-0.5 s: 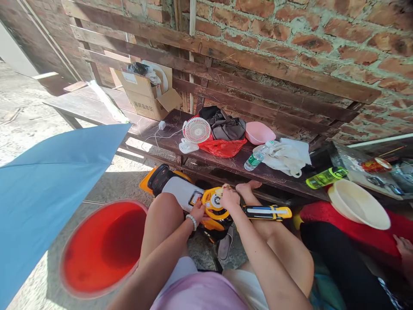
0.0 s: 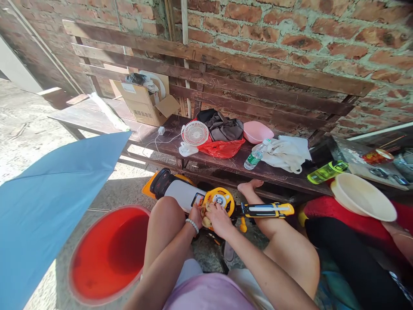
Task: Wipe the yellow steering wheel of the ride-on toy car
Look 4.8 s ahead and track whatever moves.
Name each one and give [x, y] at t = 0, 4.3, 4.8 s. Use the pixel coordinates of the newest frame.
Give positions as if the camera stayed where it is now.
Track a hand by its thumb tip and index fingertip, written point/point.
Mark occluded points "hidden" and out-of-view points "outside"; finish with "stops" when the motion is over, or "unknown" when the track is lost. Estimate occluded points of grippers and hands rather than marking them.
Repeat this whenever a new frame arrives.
pale yellow cleaning cloth: [206, 217] [211, 186] [224, 189]
left hand: [201, 201]/[211, 201] [208, 206]/[210, 207] [209, 204]/[209, 204]
right hand: [210, 215]/[207, 216] [215, 192]/[213, 190] [226, 197]/[225, 193]

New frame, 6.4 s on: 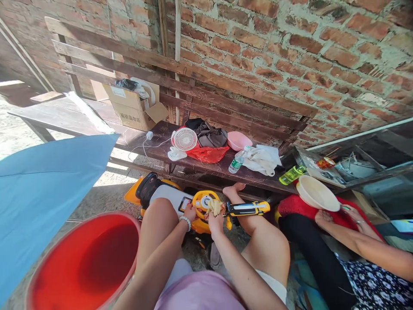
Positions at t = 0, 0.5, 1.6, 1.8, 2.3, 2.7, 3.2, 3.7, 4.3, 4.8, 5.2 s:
pale yellow cleaning cloth: [208, 207] [205, 223] [223, 223] [264, 203] [233, 205] [249, 207] [237, 211] [236, 217] [234, 224] [247, 215] [244, 217]

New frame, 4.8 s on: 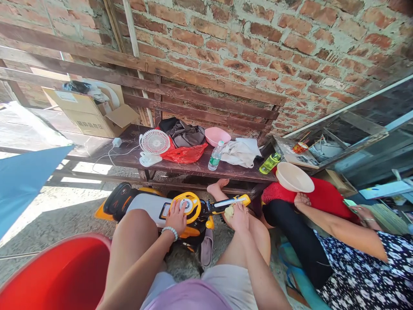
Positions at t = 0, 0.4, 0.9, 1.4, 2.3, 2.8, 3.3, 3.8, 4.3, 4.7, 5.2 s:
pale yellow cleaning cloth: [230, 212] [225, 215] [227, 210] [225, 201] [249, 197] [253, 201] [221, 203] [207, 198] [205, 200] [216, 201] [218, 202]
right hand: [234, 216]/[232, 208] [228, 215]/[225, 205] [225, 207]/[223, 205] [229, 197]/[227, 192] [247, 194]/[251, 194] [254, 201]/[255, 199] [221, 207]/[220, 200] [202, 203]/[205, 198] [205, 203]/[205, 198] [219, 204]/[216, 197] [220, 205]/[218, 200]

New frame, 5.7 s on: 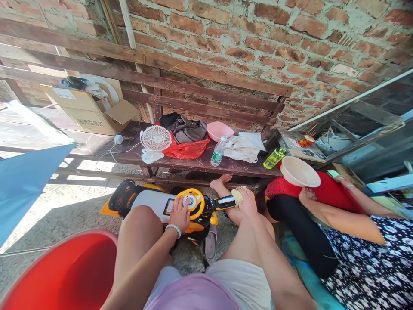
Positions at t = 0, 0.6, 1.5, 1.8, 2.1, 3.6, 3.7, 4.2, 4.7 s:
pale yellow cleaning cloth: [237, 195] [224, 200] [227, 191] [227, 192] [227, 192] [222, 197] [219, 201] [235, 194] [233, 198]
left hand: [186, 212]/[188, 200] [187, 212]/[188, 200] [228, 243]/[233, 218] [239, 265]/[244, 262] [220, 230]/[218, 230] [191, 210]/[191, 198] [186, 212]/[186, 197] stops
right hand: [239, 200]/[235, 192] [227, 204]/[223, 195] [230, 192]/[230, 190] [229, 193]/[230, 191] [230, 193]/[230, 191] [224, 201]/[223, 195] [221, 203]/[218, 196] [237, 197]/[235, 191] [237, 202]/[232, 194]

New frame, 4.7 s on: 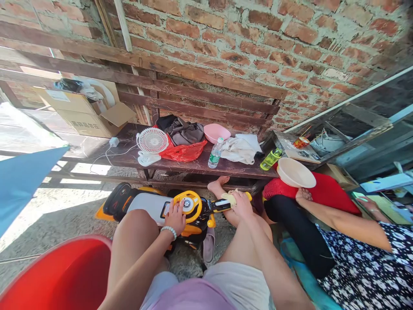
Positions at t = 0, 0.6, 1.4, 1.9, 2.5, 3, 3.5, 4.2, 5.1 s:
pale yellow cleaning cloth: [230, 199] [218, 206] [223, 199] [220, 202] [219, 202] [230, 198] [232, 198] [231, 197] [223, 201]
right hand: [235, 204]/[229, 196] [221, 211]/[215, 204] [229, 204]/[225, 196] [223, 206]/[218, 198] [223, 205]/[219, 198] [231, 201]/[229, 195] [234, 202]/[231, 194] [233, 198]/[232, 195] [225, 204]/[223, 198]

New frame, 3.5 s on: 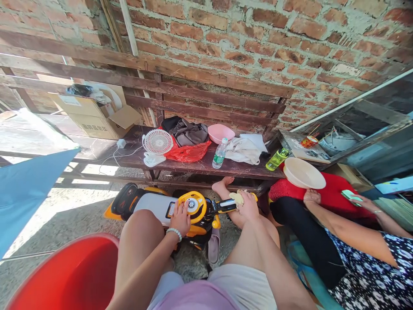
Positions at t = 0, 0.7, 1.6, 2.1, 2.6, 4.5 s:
pale yellow cleaning cloth: [237, 199] [236, 198] [228, 203] [220, 204] [192, 204] [183, 204]
right hand: [240, 203]/[236, 195] [238, 200]/[237, 196] [230, 206]/[228, 200] [218, 205]/[219, 197] [197, 208]/[191, 197] [188, 210]/[180, 203]

